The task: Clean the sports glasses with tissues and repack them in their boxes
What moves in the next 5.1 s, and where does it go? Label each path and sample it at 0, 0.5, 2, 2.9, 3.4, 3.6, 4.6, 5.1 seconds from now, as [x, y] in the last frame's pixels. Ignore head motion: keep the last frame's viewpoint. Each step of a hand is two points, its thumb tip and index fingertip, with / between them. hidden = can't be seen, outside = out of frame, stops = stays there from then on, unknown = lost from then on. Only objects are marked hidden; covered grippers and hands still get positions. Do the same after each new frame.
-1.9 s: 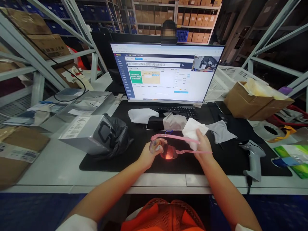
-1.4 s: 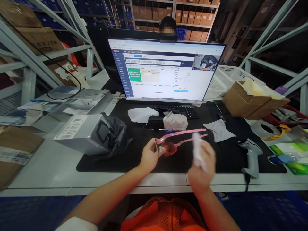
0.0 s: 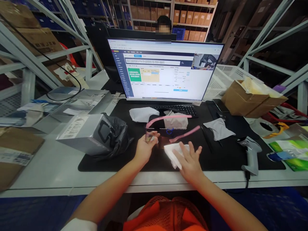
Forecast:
pink sports glasses: [161, 133] [167, 148] [159, 145] [158, 139] [160, 140] [158, 139] [167, 155] [163, 149]
white tissue: [175, 154] [184, 129] hidden [176, 145] [163, 152] [164, 150] [167, 146] [169, 148]
left hand: [158, 136]/[156, 133] [161, 144]/[163, 139] [157, 144]/[151, 138] [157, 142]/[151, 138] [162, 144]/[154, 142] [160, 142]/[152, 139] [166, 151]/[172, 142] [162, 144]/[168, 144]
right hand: [184, 162]/[173, 152] [187, 134]/[179, 126] unknown

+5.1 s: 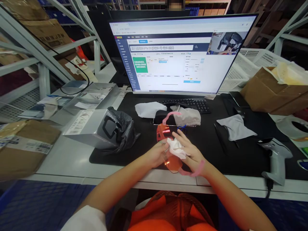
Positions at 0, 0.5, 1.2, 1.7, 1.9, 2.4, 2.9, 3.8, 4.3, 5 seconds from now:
pink sports glasses: [169, 149] [172, 147] [176, 146] [180, 150] [180, 150] [182, 152] [181, 151] [178, 152] [181, 151] [178, 149]
white tissue: [177, 148] [182, 141] [204, 155] [186, 157] [178, 158] [191, 160] [204, 156] [178, 151] [188, 157] [178, 163]
left hand: [169, 143]/[175, 143] [169, 143]/[172, 141] [167, 145]/[164, 142] [167, 148]/[169, 144] [167, 148]/[168, 145] [169, 148]/[169, 146] [169, 149]/[170, 147] [169, 151]/[172, 145] [168, 148]/[170, 144] [167, 147]/[169, 143]
right hand: [179, 157]/[169, 152] [188, 144]/[176, 138] [216, 150]/[204, 143] unknown

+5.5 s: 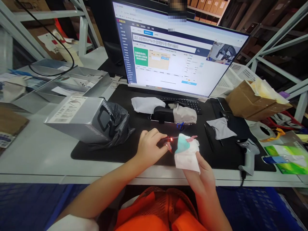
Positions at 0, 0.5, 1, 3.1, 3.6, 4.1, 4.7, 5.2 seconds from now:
pink sports glasses: [177, 144] [176, 144] [174, 145] [162, 138] [166, 148] [169, 149] [173, 153] [174, 150]
white tissue: [188, 154] [193, 154] [180, 158] [204, 158] hidden hidden [174, 157] [180, 147]
left hand: [165, 142]/[166, 138] [165, 142]/[166, 138] [166, 143]/[166, 139] [157, 136]/[157, 128] [163, 142]/[166, 135] [171, 149]/[172, 143] [175, 152]/[173, 148] [173, 151]/[172, 147]
right hand: [197, 149]/[189, 142] [201, 151]/[193, 142] [183, 152]/[181, 145] [209, 157]/[207, 149] unknown

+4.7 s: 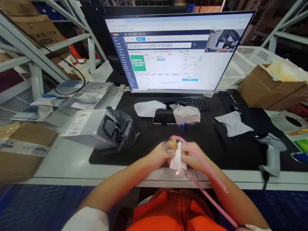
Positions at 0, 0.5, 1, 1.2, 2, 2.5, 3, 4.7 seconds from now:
pink sports glasses: [176, 155] [176, 152] [173, 148] [175, 154] [168, 140] [178, 148] [182, 148] [169, 134]
white tissue: [178, 158] [183, 149] [188, 151] [181, 160] [180, 163] [180, 165] [183, 156] hidden
left hand: [177, 155]/[176, 150] [175, 153]/[175, 149] [171, 148]/[177, 143] [175, 153]/[178, 146] [163, 136]/[160, 134] [170, 149]/[170, 145] [170, 147]/[171, 146] [163, 136]/[156, 131]
right hand: [179, 154]/[189, 157] [180, 146]/[185, 153] [181, 146]/[183, 152] [174, 154]/[180, 159] unknown

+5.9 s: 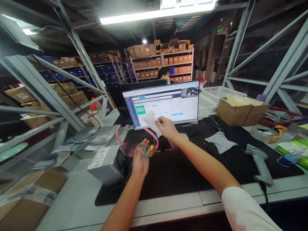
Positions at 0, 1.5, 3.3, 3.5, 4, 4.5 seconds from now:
pink sports glasses: [138, 145] [173, 136] [151, 125] [153, 126] [155, 130] [161, 136]
translucent white protective sleeve: [152, 122] [161, 140] [205, 133] [207, 153] [166, 145] [176, 150]
left hand: [139, 145]/[143, 142] [169, 135]/[164, 130] [150, 125]/[148, 122] [153, 127]/[153, 125] [155, 130]/[153, 127] [163, 136]/[157, 129]
right hand: [156, 122]/[155, 124] [178, 132]/[170, 126] [210, 140]/[212, 140] [202, 138]/[209, 144] [176, 135]/[178, 139] [177, 131]/[185, 138]

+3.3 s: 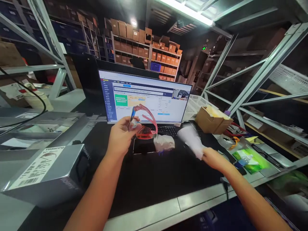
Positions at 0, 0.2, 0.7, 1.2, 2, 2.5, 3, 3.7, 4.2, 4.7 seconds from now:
pink sports glasses: [142, 125] [146, 127] [150, 132] [159, 141] [171, 139] [165, 148] [170, 147] [172, 137] [172, 139] [170, 139]
translucent white protective sleeve: [192, 140] [194, 161] [157, 151] [167, 156] [173, 151] [159, 135] [164, 138] [169, 145] [170, 146] [165, 146]
left hand: [142, 124]/[137, 120] [148, 129]/[145, 125] [151, 132]/[146, 128] [162, 143]/[153, 131] [172, 142]/[163, 134] [164, 142]/[152, 141] [163, 144]/[156, 141] [164, 145]/[160, 140] [160, 145]/[166, 144] [155, 143]/[159, 144]
right hand: [199, 148]/[199, 148] [195, 146]/[200, 153] [172, 141]/[173, 146] [171, 136]/[178, 144] [176, 128]/[176, 139] [167, 138]/[171, 145] [176, 139]/[176, 148] [174, 132]/[173, 138] [174, 132]/[170, 137] [168, 134]/[168, 142]

